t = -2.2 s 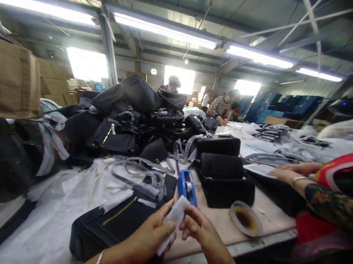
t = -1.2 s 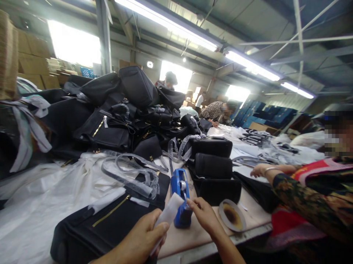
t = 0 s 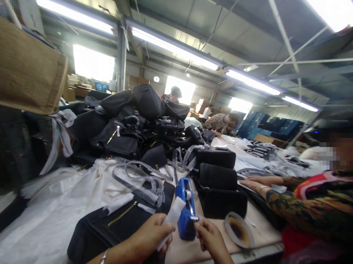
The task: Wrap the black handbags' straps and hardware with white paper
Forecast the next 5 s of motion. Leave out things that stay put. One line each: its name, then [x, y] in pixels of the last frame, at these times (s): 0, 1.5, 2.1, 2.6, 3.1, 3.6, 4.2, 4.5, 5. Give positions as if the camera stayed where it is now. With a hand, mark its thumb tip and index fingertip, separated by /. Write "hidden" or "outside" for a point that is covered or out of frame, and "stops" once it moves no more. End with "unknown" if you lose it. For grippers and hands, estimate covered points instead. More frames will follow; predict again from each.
white paper-wrapped strap bundle: [173, 217] [170, 220] [174, 218] [170, 218] [170, 218] [173, 225] [170, 223] [170, 221] [173, 221]
left hand: [178, 224]/[174, 229] [174, 230]/[174, 226] [181, 219]/[175, 228] [174, 210]/[173, 222] [174, 212]/[176, 225] [177, 243]/[178, 234] [166, 262]/[174, 218] [166, 254]/[174, 228] [166, 254]/[173, 214]
right hand: [197, 223]/[199, 232] [172, 223]/[176, 203] [173, 227]/[177, 201] [171, 224]/[179, 200] [174, 219]/[178, 197] [186, 216]/[186, 198] [170, 226]/[163, 222] [168, 229]/[163, 220] [163, 233]/[159, 230]

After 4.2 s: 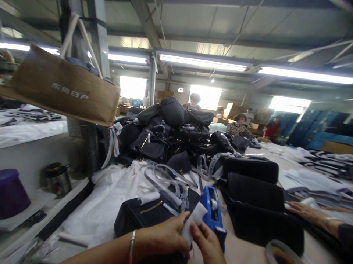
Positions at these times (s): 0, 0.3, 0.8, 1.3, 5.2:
black handbag with gold zipper and plastic-wrapped handles: [152, 214] [152, 214] [152, 214] [152, 214] [195, 155]
left hand: [189, 255]/[197, 219] [189, 250]/[197, 229] [189, 249]/[196, 216] [198, 243]/[195, 211] unknown
right hand: [192, 223]/[186, 219] [191, 225]/[187, 218] [186, 228]/[183, 227] [203, 212]/[196, 208] [288, 166]/[293, 164]

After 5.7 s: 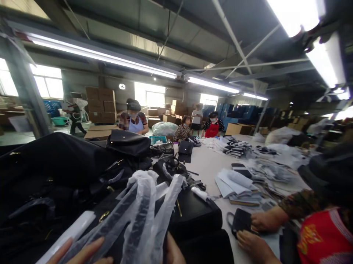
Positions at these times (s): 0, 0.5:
black handbag with gold zipper and plastic-wrapped handles: [143, 242] [178, 199]

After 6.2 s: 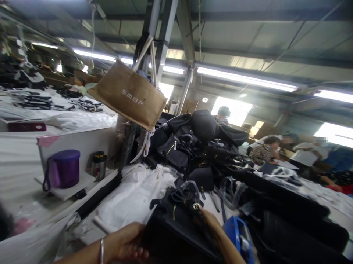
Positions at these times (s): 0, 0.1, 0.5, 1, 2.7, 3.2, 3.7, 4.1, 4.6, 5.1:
small black backpack with gold zipper and buckles: [175, 233] [177, 231] [179, 213] [181, 207] hidden [170, 192] [171, 206] [175, 202] stops
right hand: [198, 201]/[196, 209] [197, 203]/[197, 211] [200, 190]/[198, 194] [196, 187]/[195, 179] unknown

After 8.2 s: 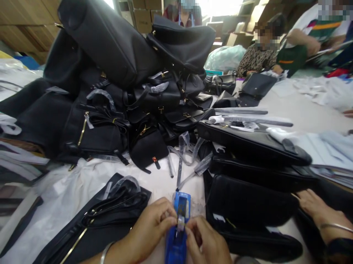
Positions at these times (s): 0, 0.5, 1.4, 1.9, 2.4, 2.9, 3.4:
small black backpack with gold zipper and buckles: [94, 227] [94, 227] [98, 239] [102, 244] outside [121, 215] [119, 210]
left hand: [177, 221]/[176, 225] [142, 199]/[147, 202] [74, 196]/[86, 191] [43, 263]/[68, 243] [67, 263]/[77, 234] [103, 211]/[108, 205] [41, 259]/[35, 249]
right hand: [189, 226]/[187, 231] [184, 213]/[182, 216] [179, 220]/[182, 209] unknown

